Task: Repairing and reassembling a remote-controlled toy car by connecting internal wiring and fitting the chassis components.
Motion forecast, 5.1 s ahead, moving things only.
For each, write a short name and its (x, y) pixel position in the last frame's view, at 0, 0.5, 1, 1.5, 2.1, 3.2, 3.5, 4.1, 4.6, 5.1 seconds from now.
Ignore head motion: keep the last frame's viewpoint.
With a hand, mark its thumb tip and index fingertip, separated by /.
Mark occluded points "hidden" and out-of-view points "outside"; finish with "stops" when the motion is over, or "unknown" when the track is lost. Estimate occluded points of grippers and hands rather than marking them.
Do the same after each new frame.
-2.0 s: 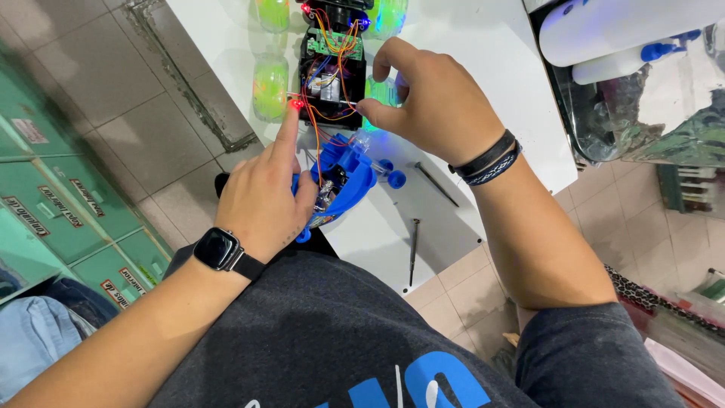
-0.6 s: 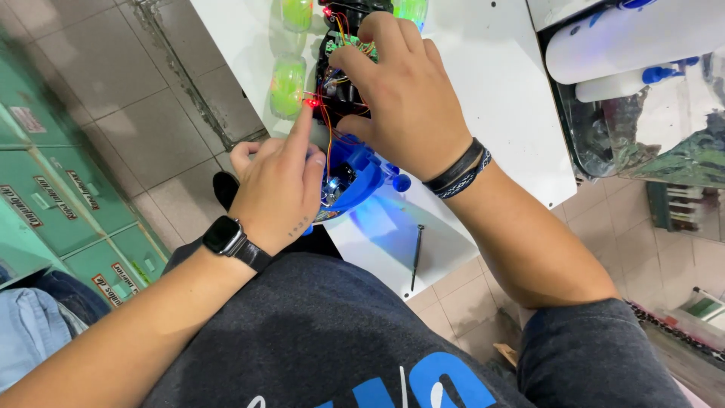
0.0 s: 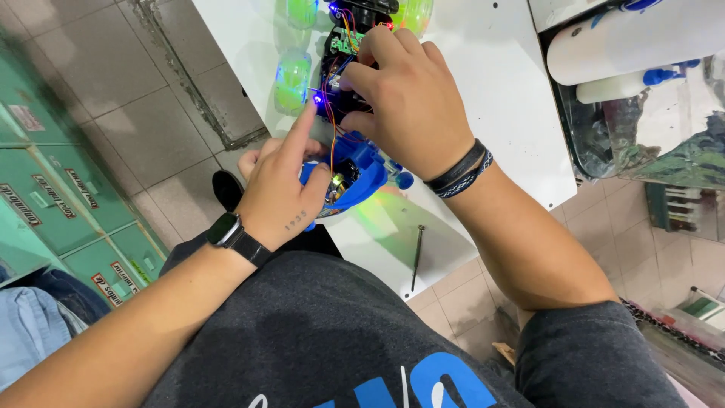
blue toy car body shell with clear dome: (351, 178) (351, 178) (351, 178) (356, 179) (365, 151) outside outside outside outside outside
black toy car chassis with wiring: (343, 51) (345, 53) (364, 48) (364, 48) (364, 48) (364, 48) (364, 48) (364, 48) (364, 48) (372, 48)
axle with black gearbox and two green wheels: (340, 94) (341, 95) (354, 95) (354, 95) (354, 95) (354, 95) (354, 95) (354, 95) (359, 93) (362, 107)
left hand: (316, 167)/(315, 104) (319, 172)/(335, 109) (338, 228)/(314, 167) (339, 217)/(333, 196) (335, 172)/(323, 165) outside outside outside outside outside
right hand: (353, 119)/(356, 88) (350, 114)/(350, 87) (389, 151)/(408, 122) (418, 166)/(419, 148) (482, 152)/(440, 139) (383, 105)/(421, 75) (396, 102)/(420, 70) (392, 83)/(390, 77) (400, 64)/(424, 47) (398, 100)/(430, 83)

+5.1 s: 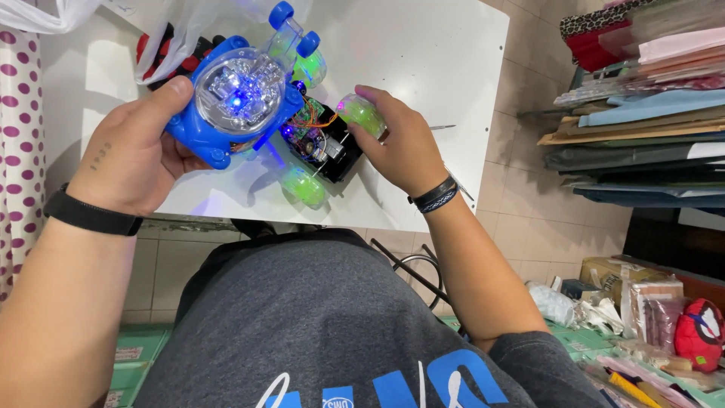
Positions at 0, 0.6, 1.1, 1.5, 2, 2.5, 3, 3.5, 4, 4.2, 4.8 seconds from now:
blue toy car body shell with clear dome: (236, 100) (251, 105) (251, 110) (259, 111) (266, 123) (257, 124) (258, 115) stops
black toy car chassis with wiring: (308, 122) (318, 122) (325, 122) (330, 126) (342, 129) (340, 127) (342, 136) stops
axle with black gearbox and two green wheels: (332, 150) (346, 141) (369, 139) (380, 141) (384, 141) (369, 142) (365, 147) (367, 156) (352, 158) (365, 156) (361, 164)
left hand: (184, 84)/(207, 115) (204, 100)/(225, 143) (204, 102)/(225, 146) (203, 105)/(225, 152) (211, 117)/(245, 150) (199, 135)/(211, 146) (358, 235)/(311, 170) (393, 212)/(377, 139) (392, 233)/(368, 137) (390, 235)/(374, 137) (365, 236)/(373, 140)
right hand: (353, 128)/(357, 93) (377, 114)/(384, 80) (398, 111)/(409, 80) (403, 114)/(414, 82) (406, 102)/(415, 70) (401, 104)/(406, 67) (396, 108)/(402, 72) (377, 112)/(393, 76) (424, 120)/(434, 96) (395, 158)/(398, 130) (375, 167)/(385, 146)

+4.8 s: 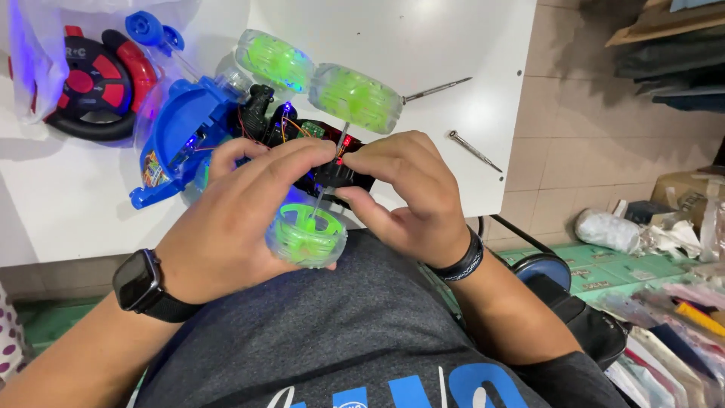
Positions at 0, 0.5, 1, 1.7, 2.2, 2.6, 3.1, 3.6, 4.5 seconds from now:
axle with black gearbox and two green wheels: (332, 172) (337, 180) (340, 177) (343, 179) (344, 176) (352, 168) (357, 158) stops
left hand: (339, 276)/(332, 152) (326, 237)/(328, 161) (317, 281)/(318, 164) (308, 227)/(324, 163) (338, 287)/(330, 162) (330, 262)/(322, 157) (294, 262)/(294, 192) (319, 254)/(315, 209) (289, 233)/(291, 188)
right hand: (339, 190)/(348, 161) (345, 201)/(358, 176) (349, 195)/(360, 166) (351, 198)/(362, 171) (352, 195)/(364, 168) (359, 188)/(373, 161) (365, 178)/(382, 155) stops

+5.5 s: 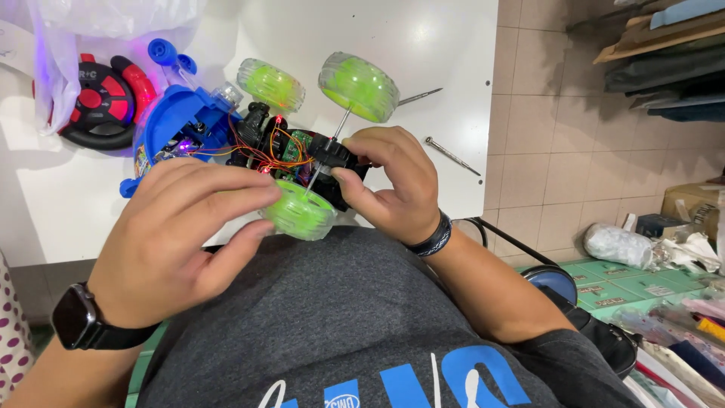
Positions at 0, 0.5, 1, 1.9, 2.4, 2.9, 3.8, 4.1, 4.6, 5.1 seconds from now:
axle with black gearbox and two green wheels: (328, 152) (328, 152) (328, 157) (322, 162) (302, 162) (300, 167) (295, 168) (294, 165) (296, 167) (306, 169)
left hand: (271, 221)/(274, 197) (268, 201)/(276, 165) (296, 176)/(311, 137) (308, 180)/(317, 139) (287, 175)/(295, 151) (286, 181)/(293, 155) (282, 182)/(289, 157) (282, 178)/(287, 155) (285, 180)/(289, 155) (289, 183)/(294, 162)
right hand: (338, 169)/(350, 147) (338, 169)/(348, 149) (340, 175)/(348, 149) (335, 175)/(341, 155) (346, 174)/(340, 169) (343, 162)/(343, 163) (338, 156)/(335, 153) (336, 162)/(330, 154) (351, 153)/(358, 166) (335, 163)/(330, 158)

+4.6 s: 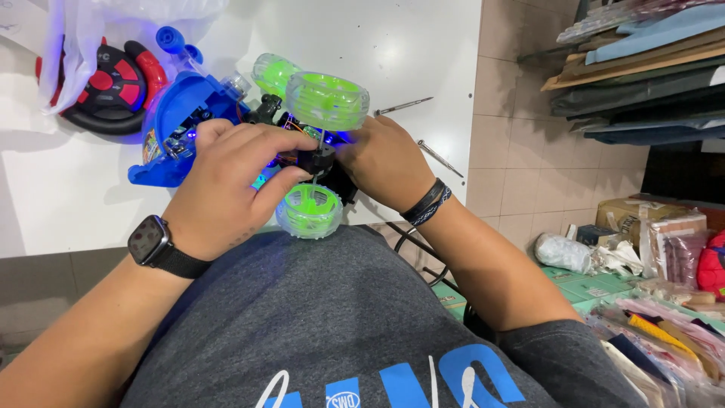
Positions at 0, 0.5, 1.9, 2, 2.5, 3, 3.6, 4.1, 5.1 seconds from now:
black toy car chassis with wiring: (299, 134) (301, 135) (298, 141) (298, 141) (298, 141) (288, 144) (296, 145) stops
axle with black gearbox and two green wheels: (317, 160) (321, 164) (336, 159) (334, 156) (315, 157) (308, 162) (304, 157) stops
left hand: (307, 172)/(311, 149) (311, 174)/(315, 156) (317, 166)/(333, 150) (319, 166)/(331, 146) (296, 167)/(308, 146) (288, 171)/(299, 148) (285, 166)/(295, 142) (286, 170)/(294, 145) (281, 167)/(289, 140)
right hand: (352, 154)/(359, 167) (344, 160)/(339, 155) (350, 168)/(347, 146) (351, 168)/(341, 142) (357, 147)/(351, 140) (322, 187)/(328, 148) (330, 183)/(335, 156) (331, 176)/(334, 151) (334, 150)/(330, 141)

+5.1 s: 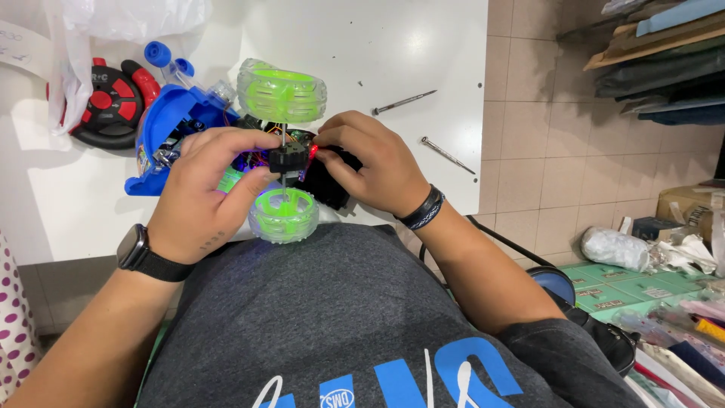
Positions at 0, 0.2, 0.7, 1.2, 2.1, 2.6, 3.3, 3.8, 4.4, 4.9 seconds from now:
axle with black gearbox and two green wheels: (287, 159) (285, 158) (287, 159) (302, 162) (319, 168) (333, 163) (337, 158) (334, 155) stops
left hand: (267, 172)/(275, 145) (263, 169)/(271, 142) (268, 170)/(273, 144) (279, 169)/(292, 145) (299, 176)/(314, 155) (278, 173)/(274, 176) (115, 119)/(71, 79) stops
right hand: (323, 152)/(319, 143) (322, 155)/(323, 143) (333, 153)/(330, 150) (329, 163)/(316, 147) (332, 178)/(324, 143) (342, 172)/(339, 142) (346, 166)/(349, 149) (343, 163)/(347, 147) stops

